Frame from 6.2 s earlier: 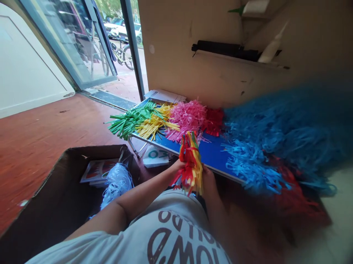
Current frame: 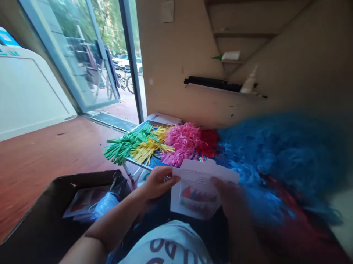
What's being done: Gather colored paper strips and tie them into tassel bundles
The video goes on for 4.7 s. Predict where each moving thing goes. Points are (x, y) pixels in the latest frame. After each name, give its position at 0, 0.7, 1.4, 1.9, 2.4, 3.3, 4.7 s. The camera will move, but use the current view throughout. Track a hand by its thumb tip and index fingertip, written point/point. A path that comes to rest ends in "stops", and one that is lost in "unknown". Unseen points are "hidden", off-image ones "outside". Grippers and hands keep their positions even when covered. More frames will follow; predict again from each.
white printed folding packaging card: (200, 188) (192, 213) (193, 210) (191, 216) (190, 218) (162, 225) (170, 214)
left hand: (181, 179)/(181, 179) (205, 186)/(201, 187) (196, 187)/(196, 186) (201, 189)/(201, 188) (193, 200)/(196, 197) unknown
right hand: (210, 177)/(211, 175) (206, 192)/(208, 187) (213, 195)/(221, 188) (203, 197)/(203, 191) (223, 249)/(221, 246) (156, 229)/(154, 219) (173, 238)/(180, 195)

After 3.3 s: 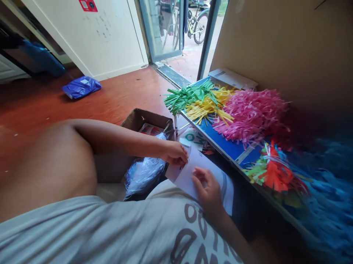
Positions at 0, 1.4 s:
white printed folding packaging card: (202, 178) (216, 173)
right hand: (193, 177)/(193, 169) (206, 192)/(230, 165)

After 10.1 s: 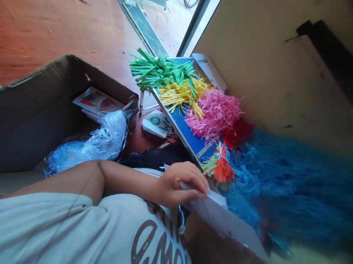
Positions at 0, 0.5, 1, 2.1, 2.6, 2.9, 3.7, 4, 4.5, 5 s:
white printed folding packaging card: (221, 216) (226, 223) (222, 220) (205, 230) (210, 236) outside (230, 151) (240, 147) (227, 151) (226, 147)
left hand: (209, 198)/(206, 199) (204, 197)/(208, 193) (200, 204)/(207, 200) (180, 199)/(185, 196) (183, 204)/(194, 204) outside (198, 173)/(194, 167) (199, 177)/(199, 173) (199, 173)/(196, 171) (195, 169)/(188, 172)

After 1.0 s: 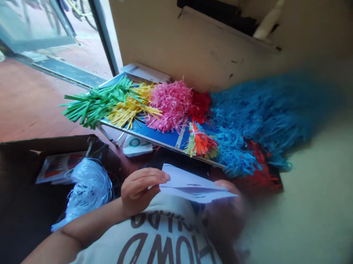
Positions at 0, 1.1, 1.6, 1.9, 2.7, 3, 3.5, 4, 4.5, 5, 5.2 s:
white printed folding packaging card: (194, 187) (185, 205) (174, 208) (173, 234) (189, 128) (194, 120) (187, 131) (185, 128) (184, 128) (192, 126) (190, 126)
left hand: (163, 190)/(168, 183) (150, 198)/(157, 192) (142, 201)/(155, 193) outside/(142, 250) (174, 164)/(169, 161) (178, 166)/(173, 164) (174, 163)/(171, 164) (170, 163)/(167, 169) (174, 168)/(169, 167) (170, 166)/(171, 168) (175, 169)/(171, 166)

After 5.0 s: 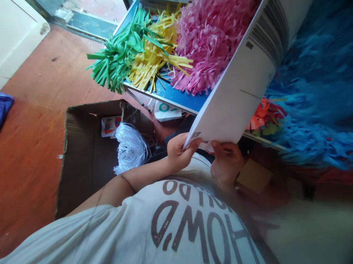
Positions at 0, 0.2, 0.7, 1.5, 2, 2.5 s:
white printed folding packaging card: (245, 77) (241, 78) (248, 66) (237, 68) (248, 69) (257, 70)
left hand: (199, 142)/(200, 144) (206, 147)/(200, 141) (200, 141)/(195, 136) (186, 142)/(185, 128) (189, 141)/(180, 129) (198, 144)/(185, 130)
right hand: (214, 141)/(219, 149) (215, 141)/(221, 149) (213, 148)/(244, 137) (209, 146)/(234, 132) (212, 148)/(246, 135) (220, 148)/(259, 136)

